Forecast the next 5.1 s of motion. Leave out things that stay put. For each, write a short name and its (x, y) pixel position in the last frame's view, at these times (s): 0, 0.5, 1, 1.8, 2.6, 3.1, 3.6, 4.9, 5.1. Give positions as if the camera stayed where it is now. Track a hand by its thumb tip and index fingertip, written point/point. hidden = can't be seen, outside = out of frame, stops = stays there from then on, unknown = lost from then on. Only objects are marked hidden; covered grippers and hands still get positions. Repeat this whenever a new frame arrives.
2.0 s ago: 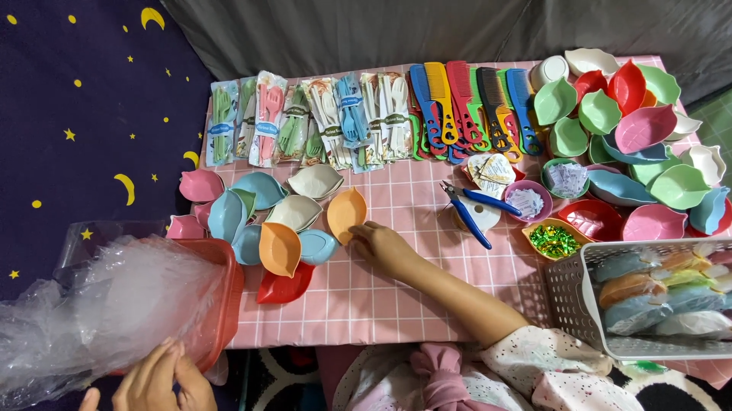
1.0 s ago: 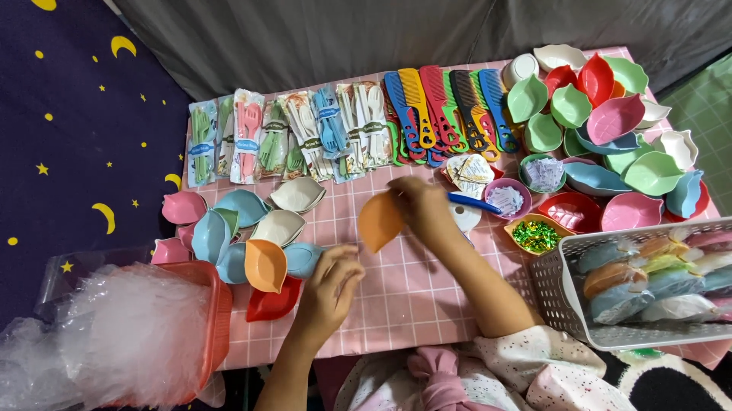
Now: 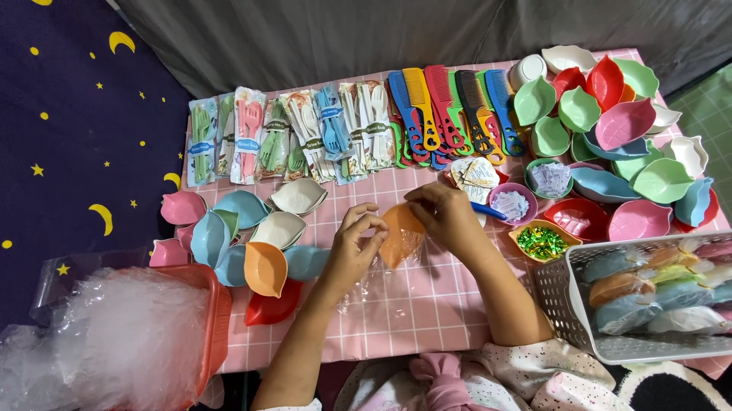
orange leaf-shaped dish: (400, 234) (393, 238) (389, 246) (387, 240) (387, 243) (384, 243) (380, 250) (385, 269) (387, 277)
clear plastic bag: (387, 274) (381, 263) (379, 266) (379, 260) (379, 261) (376, 261) (376, 259) (382, 267) (384, 274)
small white paper label: hidden hidden hidden hidden (389, 219) (384, 240) (381, 247) (383, 265) (384, 274)
left hand: (384, 232)/(386, 231) (367, 239)/(377, 234) (373, 225)/(386, 224) (370, 221)/(392, 226) (367, 223)/(385, 222) (366, 221)/(383, 219) (373, 227)/(381, 215) (381, 242)/(389, 243) (392, 247)/(402, 256)
right hand: (412, 207)/(408, 202) (404, 210)/(401, 206) (399, 216)/(399, 212) (514, 174)/(524, 183) (400, 213)/(390, 212) (393, 229)/(388, 227) (386, 229)/(390, 217) (388, 234)/(386, 212) (397, 239)/(387, 231)

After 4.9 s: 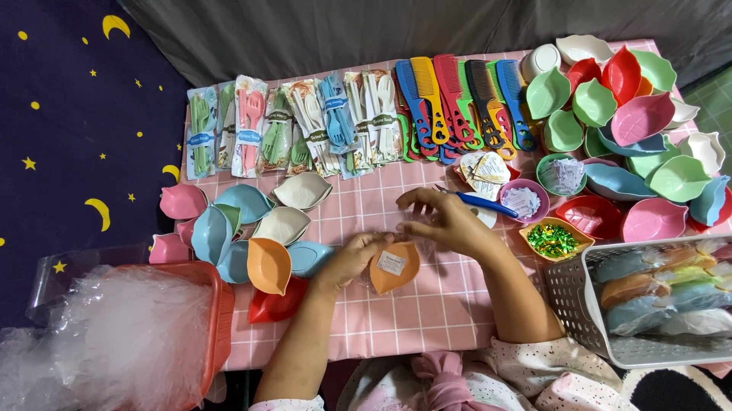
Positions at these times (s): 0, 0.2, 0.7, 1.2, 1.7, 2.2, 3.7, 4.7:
orange leaf-shaped dish: (393, 266) (396, 275) (396, 272) (397, 280) (407, 283) (419, 249) (427, 206) (431, 211)
clear plastic bag: (390, 264) (393, 272) (396, 265) (395, 273) (406, 278) (419, 244) (423, 201) (429, 206)
small white paper label: (391, 263) (393, 272) (392, 269) (393, 278) (401, 284) (410, 253) hidden hidden
left hand: (389, 239)/(398, 239) (402, 244)/(412, 253) (396, 243)/(407, 232) (397, 247)/(397, 240) (402, 251)/(405, 245) (404, 211)/(410, 208) (412, 180)/(409, 174) (417, 185)/(402, 168)
right hand: (399, 232)/(397, 209) (407, 237)/(397, 229) (410, 227)/(400, 232) (399, 235)/(394, 246) (414, 255)/(412, 252) (421, 218)/(412, 208) (420, 180)/(417, 171) (426, 182)/(415, 142)

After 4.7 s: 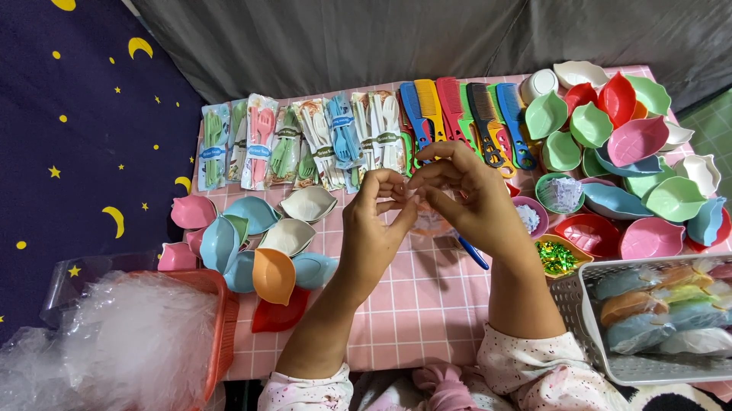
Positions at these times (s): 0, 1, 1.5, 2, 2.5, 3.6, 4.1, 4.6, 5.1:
orange leaf-shaped dish: (429, 223) (417, 229) (421, 230) (417, 232) (421, 230) (407, 250) (412, 251) (406, 236) (408, 208)
clear plastic bag: (427, 218) (415, 225) (419, 226) (416, 230) (421, 226) (409, 243) (413, 245) (408, 231) (408, 208)
small white paper label: hidden (412, 232) (421, 236) (421, 233) (420, 231) (400, 262) (405, 263) (399, 246) (411, 222)
left hand: (415, 197)/(401, 182) (394, 191)/(384, 177) (410, 205)/(390, 178) (397, 196)/(384, 180) (396, 196)/(381, 177) (410, 210)/(429, 203) (426, 209)/(433, 207) (412, 195)/(420, 191) (389, 167)/(398, 166)
right hand: (423, 195)/(414, 157) (413, 201)/(406, 194) (412, 199)/(406, 188) (406, 202)/(409, 195) (420, 201)/(410, 195) (420, 202)/(414, 197) (426, 193)/(414, 190) (414, 182)/(408, 180) (392, 240)/(421, 161)

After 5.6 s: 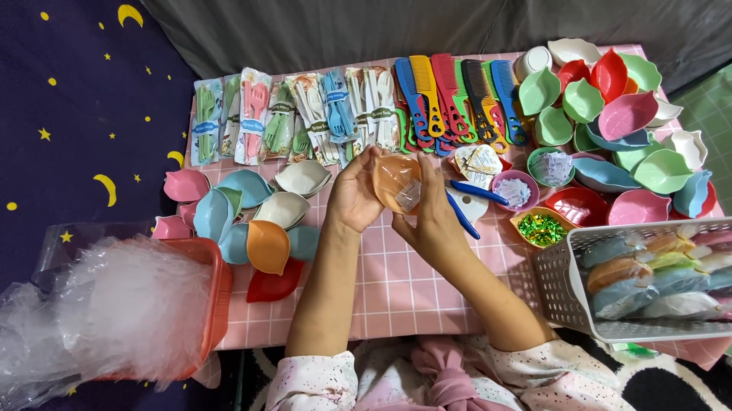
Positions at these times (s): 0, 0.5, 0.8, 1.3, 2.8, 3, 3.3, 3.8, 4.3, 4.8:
orange leaf-shaped dish: (398, 183) (391, 194) (389, 194) (384, 197) hidden hidden (388, 232) (385, 233) stops
clear plastic bag: (398, 183) (391, 194) (389, 194) (384, 197) hidden hidden (391, 229) (387, 230) stops
small white paper label: (408, 196) (404, 204) (401, 204) (394, 207) hidden hidden (386, 236) stops
blue-handled cutters: (468, 201) (468, 201) (468, 201) (468, 201) (470, 210) (466, 214) (459, 220) (448, 214) stops
gold twist tie: hidden hidden hidden hidden hidden (437, 202) (423, 199) (418, 199) stops
left hand: (371, 149)/(378, 152) (362, 163)/(373, 166) (360, 164)/(370, 167) (358, 164)/(368, 167) (433, 219)/(434, 225) (431, 215)/(432, 221) (412, 207)/(417, 211) (407, 201)/(408, 204) stops
right hand: (398, 213)/(418, 153) (395, 226)/(409, 167) (389, 225)/(407, 166) (385, 232)/(404, 170) (474, 242)/(466, 235) (470, 244)/(464, 240) (461, 240)/(456, 243) (452, 235)/(452, 246) (450, 234)/(451, 246) (446, 232)/(447, 233)

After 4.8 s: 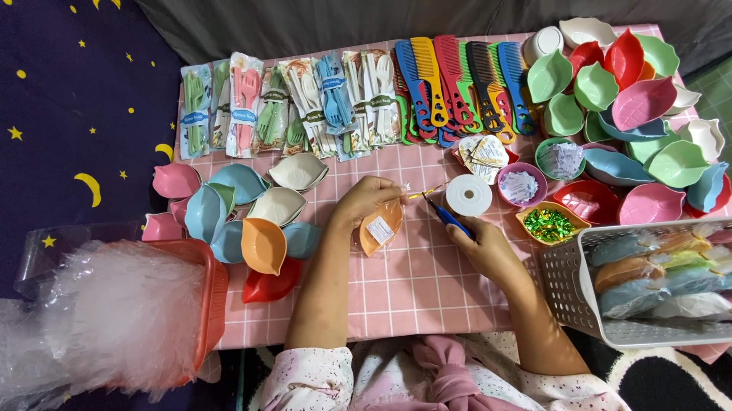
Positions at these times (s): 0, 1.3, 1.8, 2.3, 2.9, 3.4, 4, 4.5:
left hand: (405, 194)/(405, 199) (411, 195)/(414, 201) (415, 196)/(420, 199) (416, 195)/(420, 199) (415, 195)/(421, 200) (417, 194)/(421, 200) (418, 192)/(422, 198) (410, 187)/(416, 190)

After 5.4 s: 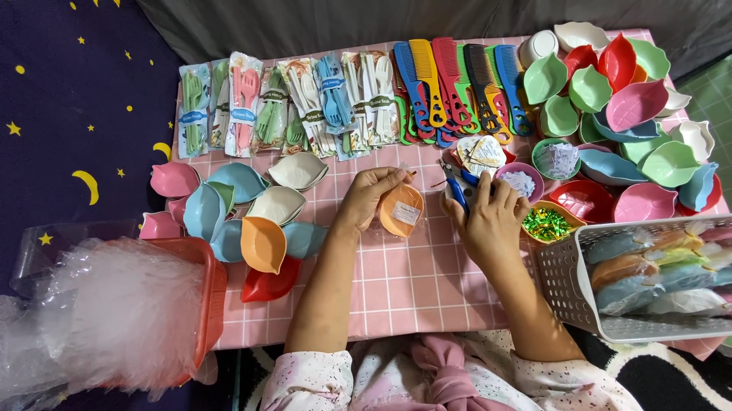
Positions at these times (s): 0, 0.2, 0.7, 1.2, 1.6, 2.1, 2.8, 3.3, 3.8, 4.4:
orange leaf-shaped dish: (400, 210) (401, 210) (402, 208) (408, 208) (413, 212) (408, 212) (411, 208) (405, 205) (412, 196) (419, 186)
clear plastic bag: (400, 210) (401, 210) (402, 208) (407, 207) (411, 211) (408, 209) (411, 206) (405, 202) (418, 170) (418, 177)
blue-handled cutters: (457, 187) (490, 183) stops
left hand: (403, 172)/(409, 179) (406, 173)/(411, 181) (404, 171)/(408, 174) (402, 166)/(405, 172) (406, 173)/(411, 176) (408, 176)/(409, 166) (412, 178)/(413, 169) (407, 170)/(395, 168) (414, 175)/(412, 165) (415, 176)/(417, 170)
right hand: (448, 201)/(487, 175) (441, 199)/(481, 163) (421, 179)/(423, 179) (411, 184)/(413, 185) (413, 182)/(416, 182) (419, 178)/(418, 179) (416, 178)/(412, 176) (419, 175)/(416, 181) (425, 172)/(424, 180) (422, 173)/(424, 174)

